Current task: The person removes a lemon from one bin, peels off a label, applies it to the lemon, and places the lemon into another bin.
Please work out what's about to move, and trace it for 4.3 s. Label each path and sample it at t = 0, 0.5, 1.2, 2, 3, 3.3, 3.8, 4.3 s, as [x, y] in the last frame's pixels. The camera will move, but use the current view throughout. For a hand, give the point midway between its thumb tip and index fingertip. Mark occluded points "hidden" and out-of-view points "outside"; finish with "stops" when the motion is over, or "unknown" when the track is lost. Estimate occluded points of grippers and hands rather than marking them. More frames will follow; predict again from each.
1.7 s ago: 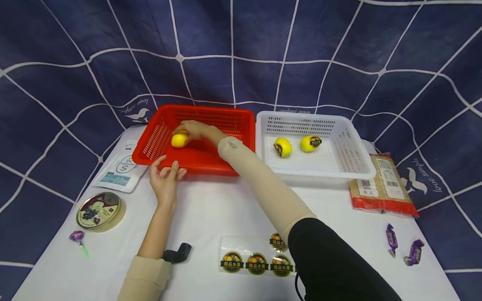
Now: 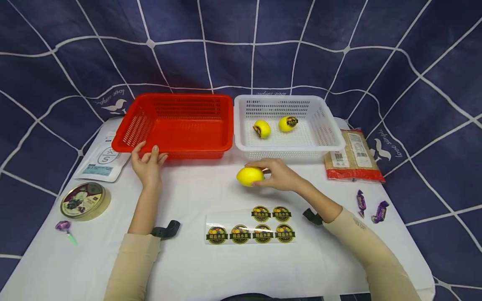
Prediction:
yellow lemon: [250, 176] [253, 189] stops
round black and gold label: [261, 214] [261, 214] [261, 214] [262, 216] [264, 193] [260, 191] [256, 194] [256, 194]
left hand: [143, 143] [143, 143] [213, 190] [230, 212] [248, 189] [251, 192] stops
right hand: [245, 177] [249, 191] [273, 188] [262, 211] [266, 187] [260, 185] [255, 187] [254, 187]

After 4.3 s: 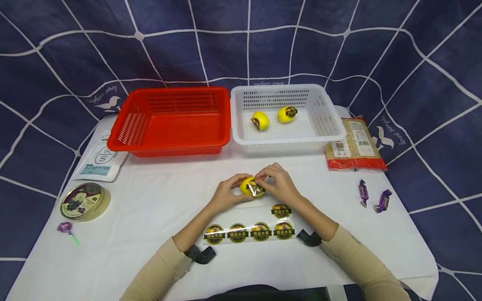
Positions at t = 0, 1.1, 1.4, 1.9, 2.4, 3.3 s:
yellow lemon: [252, 186] [251, 185] [250, 186] [251, 187] [266, 129] [281, 124]
round black and gold label: [255, 189] [255, 184] [252, 185] [253, 188] [266, 129] [282, 123]
left hand: [249, 189] [253, 186] [252, 187] [253, 190] [267, 130] [284, 124]
right hand: [253, 182] [255, 187] [282, 154] [313, 136] stops

